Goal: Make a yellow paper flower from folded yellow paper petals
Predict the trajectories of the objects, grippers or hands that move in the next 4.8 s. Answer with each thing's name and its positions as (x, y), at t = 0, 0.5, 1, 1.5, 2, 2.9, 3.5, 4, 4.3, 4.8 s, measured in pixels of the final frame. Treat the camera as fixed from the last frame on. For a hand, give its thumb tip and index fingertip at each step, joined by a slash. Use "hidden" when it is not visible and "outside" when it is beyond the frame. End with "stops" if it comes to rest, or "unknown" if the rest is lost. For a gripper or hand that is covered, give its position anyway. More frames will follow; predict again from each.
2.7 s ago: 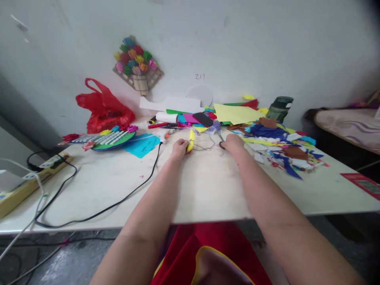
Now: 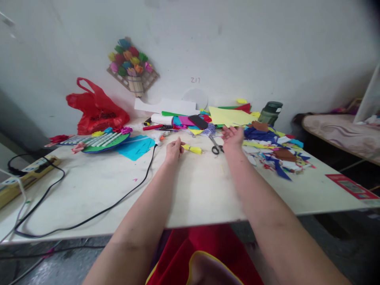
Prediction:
yellow paper flower: (192, 149) (190, 148) (189, 147) (183, 142) (183, 144) stops
left hand: (181, 137)/(185, 145) (172, 138)/(176, 144) (178, 143)/(180, 145) (181, 138)/(183, 142) (181, 139)/(181, 140) (187, 142)/(184, 142) (185, 142)/(181, 145) (183, 141)/(179, 144) stops
right hand: (230, 124)/(222, 128) (212, 132)/(211, 134) (194, 149)/(195, 147) (190, 144)/(191, 143) (191, 142)/(189, 140) (185, 151)/(185, 145) (189, 154)/(185, 146) (191, 152)/(186, 144) (186, 151)/(185, 146) (187, 150)/(185, 147)

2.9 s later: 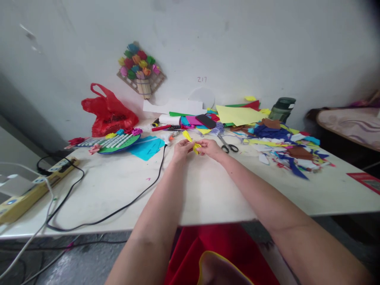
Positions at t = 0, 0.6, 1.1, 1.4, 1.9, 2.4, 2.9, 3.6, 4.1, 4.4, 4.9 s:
left hand: (196, 142)/(193, 141) (195, 141)/(190, 144) (192, 140)/(189, 144) (191, 140)/(189, 143) (192, 139)/(190, 143) (195, 141)/(194, 142) (199, 146)/(199, 142) (198, 147)/(199, 144) (199, 145)/(199, 147) stops
right hand: (194, 150)/(194, 145) (199, 153)/(194, 145) (201, 151)/(195, 144) (196, 151)/(194, 145) (196, 149)/(194, 146) (198, 145)/(199, 146) (201, 142)/(203, 143) (197, 145)/(198, 145) (198, 144)/(196, 141) (199, 144)/(196, 142) (200, 143)/(199, 143)

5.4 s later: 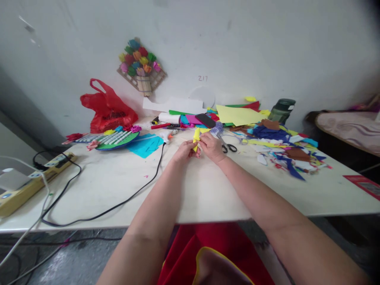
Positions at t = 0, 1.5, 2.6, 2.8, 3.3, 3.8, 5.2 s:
left hand: (199, 143)/(199, 145) (203, 144)/(202, 147) (202, 148)/(200, 147) (202, 147)/(201, 146) stops
right hand: (199, 140)/(197, 141) (201, 138)/(203, 142) (198, 144)/(196, 145) (199, 143)/(197, 145) (199, 140)/(202, 144) stops

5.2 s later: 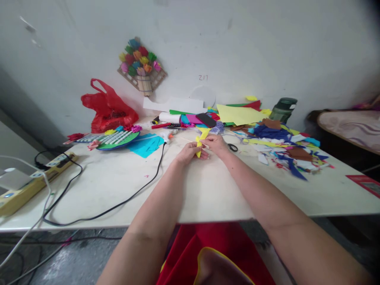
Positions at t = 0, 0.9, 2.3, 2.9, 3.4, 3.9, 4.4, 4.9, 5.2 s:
right hand: (200, 140)/(204, 145) (200, 143)/(200, 143) (204, 140)/(202, 139) (204, 138)/(204, 140) (204, 138)/(205, 137) (203, 137)/(206, 138) (204, 138)/(207, 139) (200, 141)/(201, 142) (199, 143)/(200, 143)

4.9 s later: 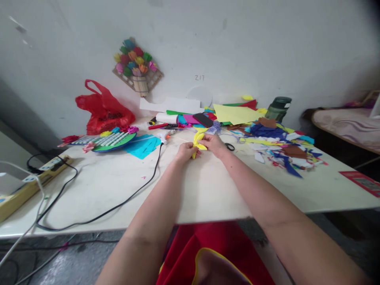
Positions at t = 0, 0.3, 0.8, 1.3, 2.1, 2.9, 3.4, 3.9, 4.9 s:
yellow paper flower: (198, 143) (197, 143) (195, 144) (195, 143) (198, 143) (198, 144) (203, 141) (204, 140) (203, 137)
left hand: (197, 149)/(198, 150) (196, 149)/(198, 150) (195, 150)/(198, 150) (200, 149)/(200, 151) (202, 148)/(201, 151) (201, 149)/(202, 152) (198, 143)/(200, 149) (199, 146)/(202, 151) (201, 143)/(197, 135)
right hand: (197, 141)/(198, 142) (196, 143)/(197, 143) (199, 146)/(197, 147) (196, 145)/(196, 145) (194, 144)/(198, 143) (196, 142)/(200, 146) (199, 138)/(203, 142) (200, 137)/(204, 142) (202, 134)/(204, 138)

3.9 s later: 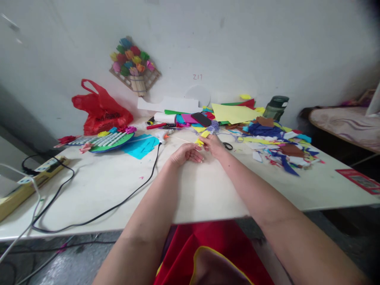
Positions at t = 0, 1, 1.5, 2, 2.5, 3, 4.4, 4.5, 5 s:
yellow paper flower: (202, 139) (201, 136) (200, 137) (199, 137) (198, 139) (200, 139) (196, 135) (197, 135) (201, 130)
left hand: (197, 146)/(200, 150) (199, 142)/(195, 135) (198, 142)/(196, 136) (194, 142)/(193, 138) (194, 146)/(195, 145) (194, 145)/(196, 146) (197, 144)/(196, 149) (197, 145)/(196, 149) (198, 141)/(197, 143)

